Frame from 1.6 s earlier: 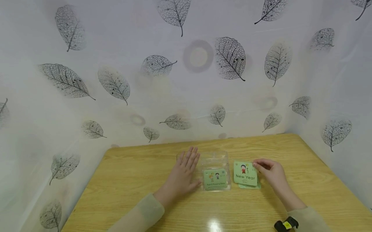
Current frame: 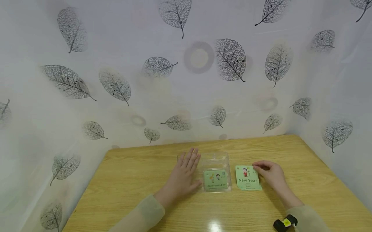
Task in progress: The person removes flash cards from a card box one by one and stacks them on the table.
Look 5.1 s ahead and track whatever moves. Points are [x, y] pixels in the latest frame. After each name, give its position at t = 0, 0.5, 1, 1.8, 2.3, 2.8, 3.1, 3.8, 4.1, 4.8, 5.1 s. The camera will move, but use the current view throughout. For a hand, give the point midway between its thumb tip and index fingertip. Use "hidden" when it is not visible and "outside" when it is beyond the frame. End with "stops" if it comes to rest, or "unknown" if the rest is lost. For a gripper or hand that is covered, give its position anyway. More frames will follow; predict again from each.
right hand: [254, 166] [254, 167] [253, 167] [254, 166] [254, 165] [253, 163] [252, 163] [250, 163] [249, 163] [243, 163] [240, 165]

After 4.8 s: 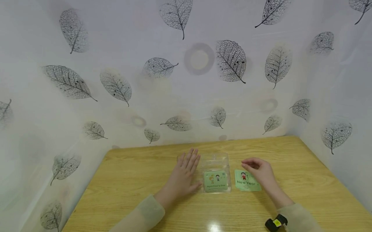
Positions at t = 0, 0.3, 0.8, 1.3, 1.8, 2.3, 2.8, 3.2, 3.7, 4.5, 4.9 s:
right hand: [242, 164] [240, 165] [237, 166] [233, 168] [230, 170] [229, 171] [227, 173] stops

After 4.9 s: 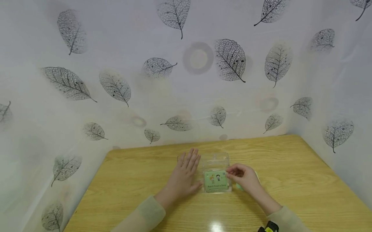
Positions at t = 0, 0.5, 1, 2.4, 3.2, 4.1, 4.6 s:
green "April Fool's Day" flash card: [216, 180] [216, 180] [216, 180] [219, 178] [220, 176] [224, 174] [227, 173]
right hand: [227, 174] [226, 175] [226, 174] [227, 171] [229, 168] [234, 166] [235, 165]

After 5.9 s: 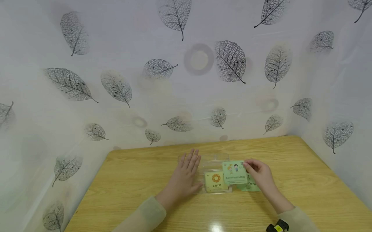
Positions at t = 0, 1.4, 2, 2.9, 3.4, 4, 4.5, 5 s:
green "April Fool's Day" flash card: [235, 173] [244, 172] [247, 173] [250, 176] stops
right hand: [243, 164] [252, 164] [256, 165] [259, 168] stops

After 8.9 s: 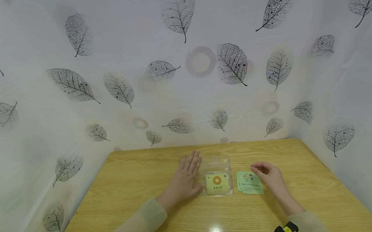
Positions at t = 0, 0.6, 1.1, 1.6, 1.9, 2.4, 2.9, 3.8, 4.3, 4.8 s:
right hand: [251, 168] [246, 169] [242, 169] [237, 170] [234, 172] [228, 176] stops

